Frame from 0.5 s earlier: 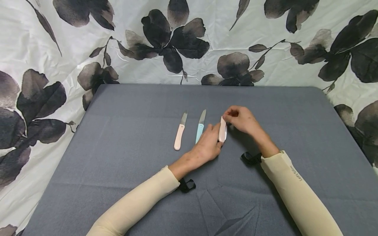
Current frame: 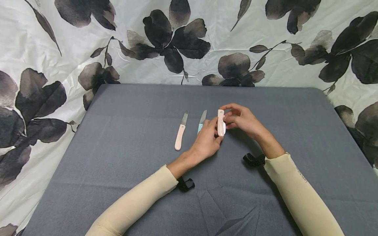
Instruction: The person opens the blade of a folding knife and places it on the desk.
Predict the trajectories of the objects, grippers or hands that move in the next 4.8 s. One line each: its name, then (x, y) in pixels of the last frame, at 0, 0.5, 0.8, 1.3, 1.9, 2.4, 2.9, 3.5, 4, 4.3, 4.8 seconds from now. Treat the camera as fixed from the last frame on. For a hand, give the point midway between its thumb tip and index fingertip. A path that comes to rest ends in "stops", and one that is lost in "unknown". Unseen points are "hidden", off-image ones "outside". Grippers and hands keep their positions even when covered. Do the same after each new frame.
left hand: (226, 127) (225, 125) (225, 122) (224, 123) (221, 123) (221, 122) (220, 124) (221, 127) (221, 127) (221, 124) (223, 124)
right hand: (226, 114) (227, 113) (227, 112) (228, 113) (227, 114) (227, 116) (230, 116) (233, 116) (234, 111) (235, 107) (240, 108)

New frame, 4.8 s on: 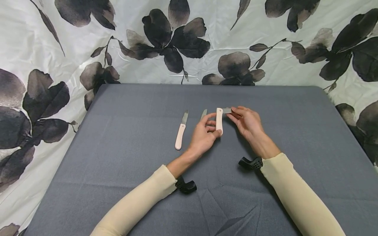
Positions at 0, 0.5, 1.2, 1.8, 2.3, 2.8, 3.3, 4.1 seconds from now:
pale pink folding knife: (220, 116) (221, 116) (222, 117) (223, 117) (225, 118) (227, 122) (227, 124) (224, 128)
left hand: (224, 122) (225, 123) (227, 125) (228, 126) (229, 129) (230, 132) (231, 134) (228, 139)
right hand: (241, 106) (240, 107) (242, 105) (240, 102) (237, 101) (235, 104) (234, 107) (233, 109)

